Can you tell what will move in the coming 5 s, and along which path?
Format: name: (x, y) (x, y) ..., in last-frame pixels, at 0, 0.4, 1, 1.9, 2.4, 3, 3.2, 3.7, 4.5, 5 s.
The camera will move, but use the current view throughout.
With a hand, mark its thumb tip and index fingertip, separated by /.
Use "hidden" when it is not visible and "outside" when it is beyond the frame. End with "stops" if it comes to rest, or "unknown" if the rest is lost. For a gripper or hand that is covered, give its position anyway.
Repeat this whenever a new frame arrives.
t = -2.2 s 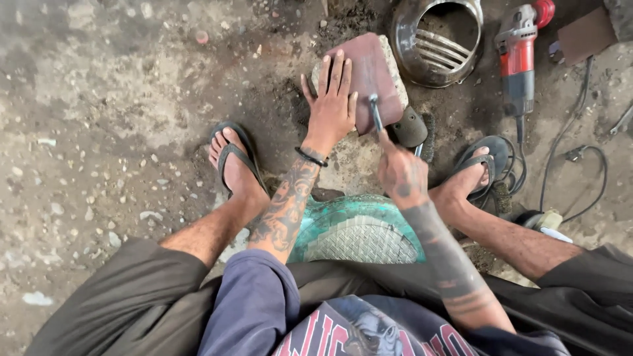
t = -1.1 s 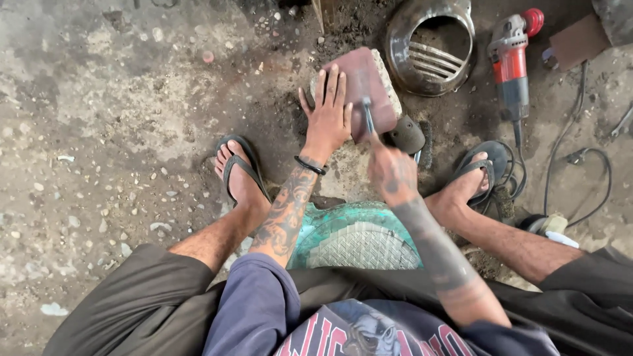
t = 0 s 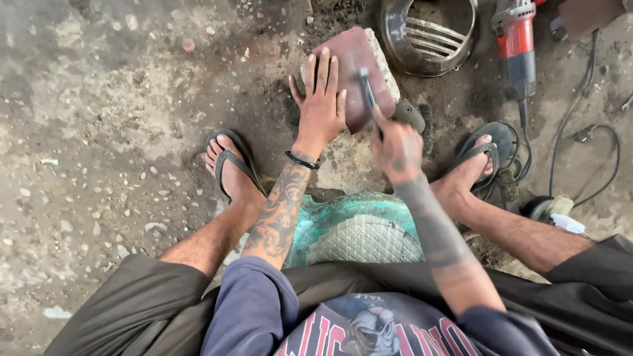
curved metal lever: (370, 97) (375, 121) (365, 114) (363, 92) (360, 83) (371, 122) (366, 90) (388, 163) (463, 220) (487, 244)
left hand: (343, 89)/(336, 56) (343, 89)/(335, 55) (342, 88)/(335, 56) (342, 89)/(335, 56) (343, 89)/(335, 56) (342, 88)/(334, 55) (343, 89)/(334, 56) (343, 89)/(336, 55) (471, 184)/(507, 160) (537, 293)/(582, 263)
right hand: (376, 128)/(373, 107) (379, 147)/(378, 123) (370, 142)/(368, 121) (366, 118)/(365, 100) (364, 109)/(363, 92) (376, 140)/(371, 120) (373, 118)/(368, 101) (396, 182)/(391, 168) (477, 239)/(462, 221) (500, 263)/(483, 244)

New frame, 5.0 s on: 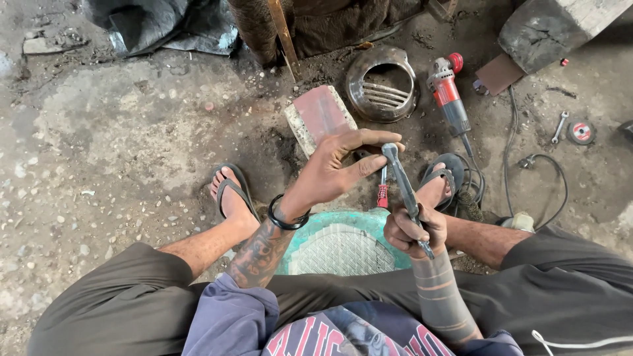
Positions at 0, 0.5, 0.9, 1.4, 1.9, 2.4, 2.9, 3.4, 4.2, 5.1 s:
curved metal lever: (407, 193) (396, 199) (393, 173) (373, 172) (350, 164) (333, 149) (330, 137) (333, 150) (335, 134) (336, 136)
left hand: (388, 158)/(402, 132) (387, 154)/(394, 145) (407, 184)/(385, 116) (357, 114)/(368, 122) (307, 96)/(316, 94) (341, 98)/(330, 76) (337, 90)/(325, 70) (341, 105)/(328, 81) (348, 88)/(337, 68) (318, 101)/(312, 87)
right hand: (422, 210)/(402, 190) (412, 212)/(392, 199) (410, 194)/(395, 178) (386, 191)/(371, 167) (358, 177)/(352, 159) (341, 169)/(338, 150) (336, 153)/(333, 140) (339, 169)/(337, 152) (340, 159)/(338, 141) (344, 164)/(341, 146)

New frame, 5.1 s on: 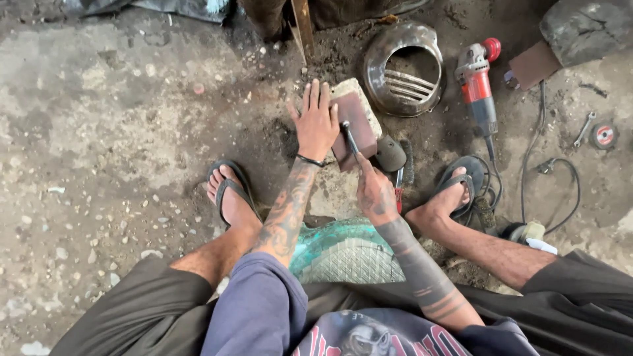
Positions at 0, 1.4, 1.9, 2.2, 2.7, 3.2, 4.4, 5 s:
curved metal lever: (353, 145) (406, 125) (443, 164) (445, 162) (433, 159) (438, 169) (361, 150) (356, 141)
reddish-brown sandpaper sheet: (350, 129) (350, 131) (350, 129) (350, 131) (346, 128) (342, 127) (343, 124) (341, 118)
left hand: (335, 104)/(328, 84) (328, 108)/(325, 90) (319, 110)/(324, 95) (337, 120)/(325, 105) (351, 135)/(322, 112) (348, 126)/(309, 109) (345, 141)/(330, 111) (342, 134)/(331, 104)
right hand: (362, 178)/(359, 157) (403, 146)/(408, 122) (431, 189)/(445, 166) (430, 186)/(447, 164) (425, 172)/(446, 156) (438, 178)/(456, 164) (380, 167)/(374, 152) (365, 161)/(364, 149)

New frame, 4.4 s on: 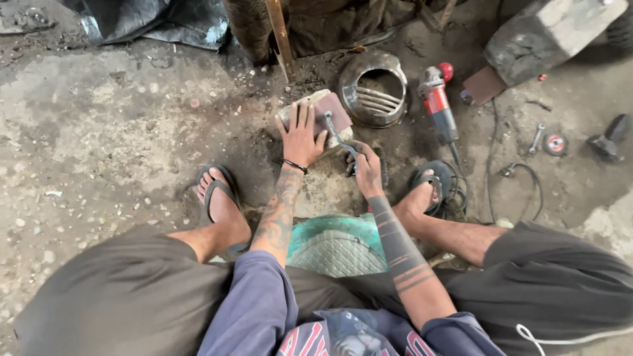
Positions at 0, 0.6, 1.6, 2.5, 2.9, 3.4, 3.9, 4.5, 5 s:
curved metal lever: (339, 138) (334, 129) (330, 115) (334, 118) (331, 116) (339, 130) (340, 131) (331, 117) (333, 115)
right hand: (356, 153)/(351, 140) (342, 145)/(342, 137) (336, 140)/(331, 123) (340, 140)/(336, 126) (336, 139)/(334, 124) (337, 158)/(341, 136) (345, 157)/(344, 135) (343, 143)/(339, 121) (339, 143)/(339, 118)

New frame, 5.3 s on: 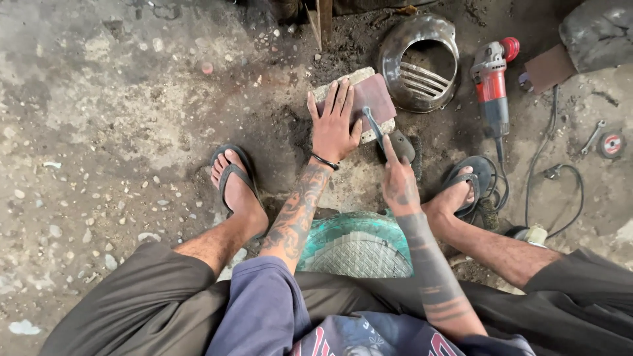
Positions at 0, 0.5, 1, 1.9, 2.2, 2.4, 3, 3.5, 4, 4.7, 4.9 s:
curved metal lever: (377, 133) (371, 127) (373, 120) (385, 140) (385, 139) (377, 138) (368, 112) (369, 105) (374, 104) (378, 118) (378, 121)
right hand: (386, 169)/(387, 134) (387, 168)/(378, 134) (386, 164)/(378, 131) (393, 175)/(392, 134) (384, 178)/(390, 138) (388, 161)/(387, 139) (375, 141)/(369, 126) (377, 128)/(372, 122) (379, 126)/(372, 120) (382, 140)/(377, 132) (379, 148)/(377, 136)

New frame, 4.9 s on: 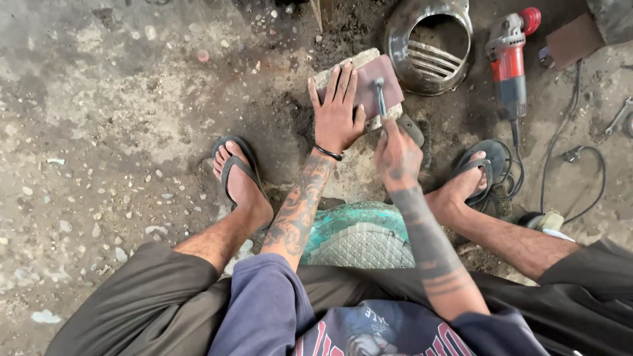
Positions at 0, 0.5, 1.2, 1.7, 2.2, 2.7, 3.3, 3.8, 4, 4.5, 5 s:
curved metal lever: (383, 107) (376, 112) (369, 92) (371, 91) (376, 94) (375, 92) (383, 110) (382, 108) (383, 115) (378, 116) (377, 118)
right hand: (384, 136)/(381, 124) (377, 141)/(376, 129) (372, 117)/(373, 108) (373, 118)/(374, 107) (378, 125)/(376, 107) (377, 121)/(376, 107) (387, 138)/(386, 124) (382, 132)/(382, 119) (385, 141)/(384, 130) (380, 144)/(379, 133) (381, 139)/(379, 129)

